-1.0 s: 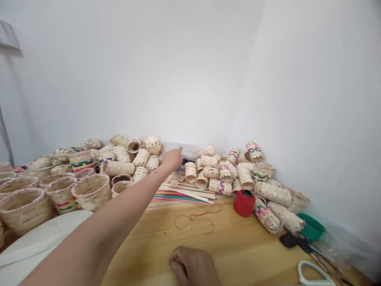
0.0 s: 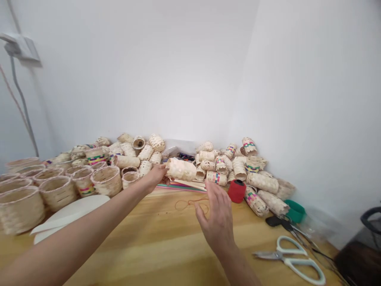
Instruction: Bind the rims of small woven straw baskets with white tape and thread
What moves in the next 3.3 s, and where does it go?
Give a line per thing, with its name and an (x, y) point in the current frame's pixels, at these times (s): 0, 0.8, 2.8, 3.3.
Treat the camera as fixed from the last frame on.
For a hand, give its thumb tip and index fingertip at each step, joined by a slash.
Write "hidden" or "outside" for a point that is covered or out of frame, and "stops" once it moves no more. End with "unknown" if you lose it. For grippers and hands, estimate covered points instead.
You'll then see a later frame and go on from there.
cylindrical woven straw basket: (182, 169) (191, 196) (214, 192) (205, 195)
thin straw strip: hidden (155, 247) hidden outside
left hand: (174, 167)/(175, 173) (175, 217)/(177, 215) unknown
right hand: (199, 202)/(206, 181) (189, 206)/(203, 182) (225, 191)/(212, 188) (217, 192)/(205, 190)

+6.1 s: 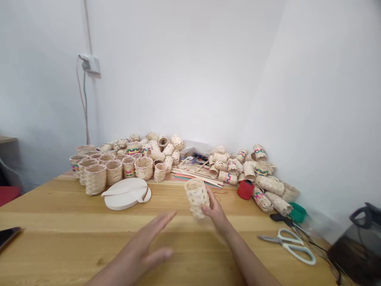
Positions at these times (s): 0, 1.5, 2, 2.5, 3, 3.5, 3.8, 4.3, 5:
cylindrical woven straw basket: (197, 198) (192, 206) (191, 207) (191, 207) (192, 208) (189, 212) (188, 210) (191, 202) (191, 207)
left hand: (176, 239)/(175, 210) (191, 203)/(195, 192) (191, 203)/(192, 190) (191, 204)/(194, 193) (191, 205)/(194, 195) (185, 196)/(195, 193) (181, 192)/(192, 194) (179, 189)/(189, 186) (188, 199)/(190, 189)
right hand: (203, 206)/(202, 184) (198, 205)/(194, 194) (198, 204)/(193, 197) (199, 206)/(196, 192) (196, 208)/(195, 194) (197, 212)/(198, 187) (195, 220)/(197, 188) (192, 224)/(198, 187) (204, 195)/(197, 193)

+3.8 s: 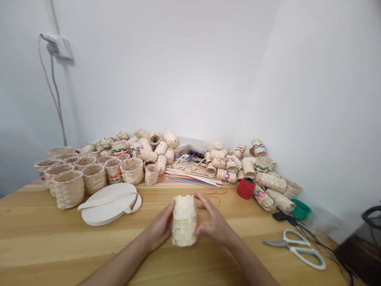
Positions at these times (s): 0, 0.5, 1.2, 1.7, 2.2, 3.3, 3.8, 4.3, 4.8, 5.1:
cylindrical woven straw basket: (185, 221) (188, 210) (188, 216) (188, 216) (189, 217) (183, 209) (191, 204) (187, 205) stops
left hand: (176, 200)/(189, 200) (174, 196)/(185, 190) (185, 209)/(186, 194) (185, 211)/(185, 192) (186, 213)/(188, 201) (178, 197)/(172, 184) (180, 201)/(188, 193) (184, 204)/(184, 194) (190, 213)/(189, 195) (191, 214)/(185, 194)
right hand: (194, 234)/(194, 193) (190, 236)/(196, 193) (203, 201)/(194, 197) (198, 207)/(191, 201) (199, 207)/(191, 202) (189, 222)/(194, 193) (202, 207)/(197, 190) (199, 206)/(196, 193) (199, 205)/(194, 195) (199, 206)/(193, 194)

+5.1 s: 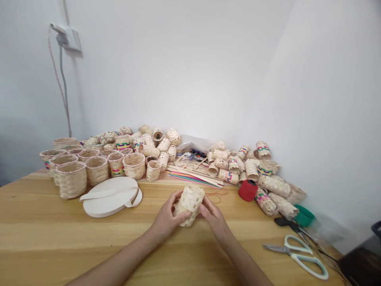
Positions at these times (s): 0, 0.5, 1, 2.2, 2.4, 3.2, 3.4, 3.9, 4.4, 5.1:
cylindrical woven straw basket: (190, 205) (193, 207) (210, 195) (199, 209) (201, 208) (193, 202) (193, 202) (192, 204) (188, 203) (191, 217)
left hand: (191, 212)/(186, 192) (193, 221)/(189, 194) (181, 202)/(185, 192) (193, 219)/(196, 198) (194, 219)/(195, 198) (190, 209)/(193, 199) (192, 210)/(194, 198) (192, 212)/(194, 198) (189, 213)/(184, 188) (191, 223)/(185, 198)
right hand: (200, 205)/(194, 193) (198, 211)/(195, 194) (225, 189)/(213, 185) (213, 203)/(206, 190) (211, 200)/(204, 189) (196, 213)/(198, 185) (195, 214)/(197, 186) (194, 215)/(197, 186) (187, 222)/(201, 187) (204, 201)/(201, 201)

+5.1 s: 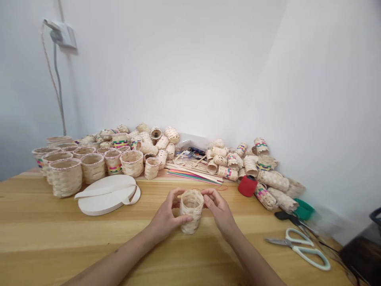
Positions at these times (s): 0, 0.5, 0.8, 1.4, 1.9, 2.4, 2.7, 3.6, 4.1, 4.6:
cylindrical woven straw basket: (191, 211) (191, 211) (191, 212) (189, 209) (190, 207) (189, 208) (189, 207) (190, 208) (187, 209) (180, 219)
left hand: (191, 217)/(185, 193) (192, 220)/(186, 195) (193, 220)/(186, 195) (188, 208)/(183, 189) (184, 197)/(186, 186) (186, 198)/(186, 188) (187, 199)/(186, 189) (187, 200)/(186, 191) (180, 194)/(186, 186) (167, 180)/(172, 174)
right hand: (204, 195)/(201, 195) (208, 192)/(201, 196) (208, 192)/(201, 197) (208, 193)/(201, 185) (191, 211)/(199, 184) (192, 212)/(197, 184) (197, 204)/(195, 187) (197, 203)/(200, 183) (190, 219)/(191, 190) (180, 243)/(185, 194)

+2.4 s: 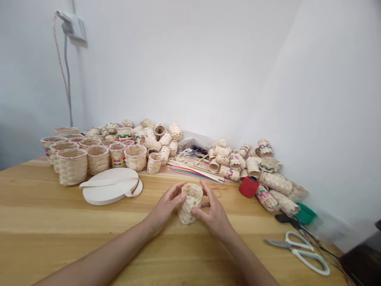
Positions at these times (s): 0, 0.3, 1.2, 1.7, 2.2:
cylindrical woven straw basket: (190, 203) (190, 203) (191, 204) (188, 205) (181, 214)
left hand: (188, 194)/(188, 184) (188, 195)/(188, 185) (189, 196)/(187, 187) (182, 189)/(188, 182) (169, 176)/(174, 170)
right hand: (192, 208)/(199, 181) (198, 200)/(197, 184) (198, 199)/(202, 180) (191, 214)/(192, 186) (179, 237)/(186, 190)

